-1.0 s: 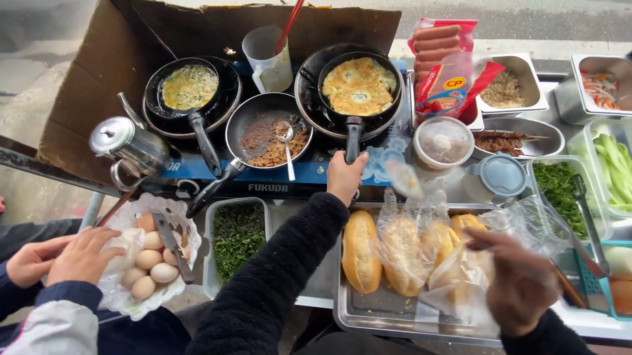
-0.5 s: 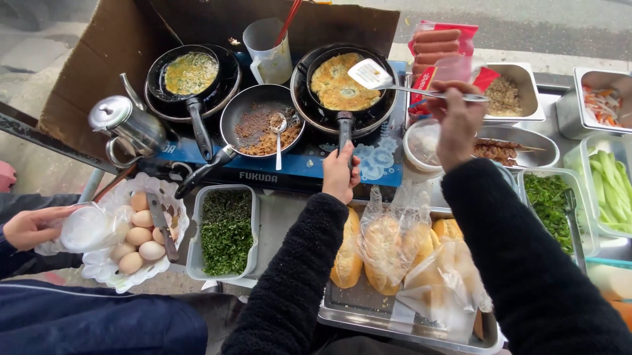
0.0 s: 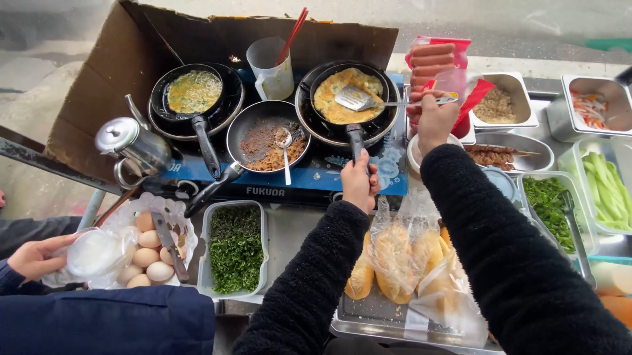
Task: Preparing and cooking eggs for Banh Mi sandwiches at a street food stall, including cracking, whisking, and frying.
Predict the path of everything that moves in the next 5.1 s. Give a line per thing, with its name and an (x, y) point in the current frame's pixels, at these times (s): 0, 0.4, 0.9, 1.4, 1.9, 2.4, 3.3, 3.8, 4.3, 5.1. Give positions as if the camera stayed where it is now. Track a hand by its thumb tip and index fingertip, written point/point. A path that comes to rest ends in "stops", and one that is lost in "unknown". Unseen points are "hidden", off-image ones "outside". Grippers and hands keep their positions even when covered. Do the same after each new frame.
black frying pan with golden omelette: (350, 97) (349, 97) (348, 98) (349, 99) (366, 119) (366, 119) (366, 119) (366, 119) (366, 119) hidden
clear plastic bag: (447, 294) (447, 294) (447, 294) (447, 294) (447, 294) (447, 294) (486, 300) hidden hidden hidden
left hand: (365, 150)/(367, 160) (366, 153)/(368, 161) (365, 154)/(367, 162) (370, 161)/(369, 161) (386, 262)/(385, 270) (395, 283)/(392, 287) (508, 304)/(524, 308) (404, 334)/(397, 340) outside (397, 263)/(397, 254)
right hand: (424, 98)/(420, 95) (420, 104)/(418, 98) (420, 99)/(414, 95) (426, 89)/(425, 83) (474, 212)/(468, 229) (494, 306)/(502, 296) outside/(550, 308) unknown

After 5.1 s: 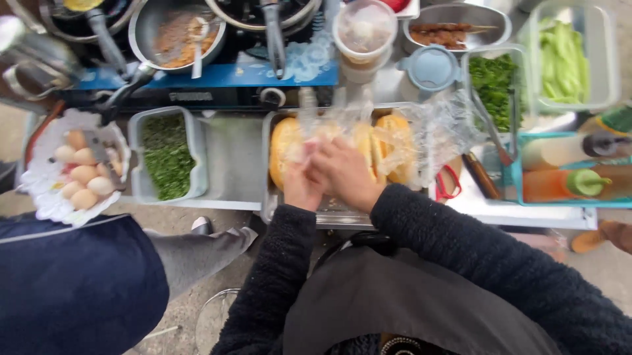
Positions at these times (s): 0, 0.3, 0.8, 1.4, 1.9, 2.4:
left hand: (312, 149)/(313, 139) (294, 130)/(334, 105) (426, 149)/(434, 148) (454, 154)/(468, 151) (436, 220)/(430, 200) (367, 159)/(337, 135)
right hand: (311, 175)/(315, 168) (328, 220)/(335, 221) (468, 114)/(477, 114) (493, 158)/(480, 143) (393, 145)/(397, 138) (367, 161)/(381, 138)

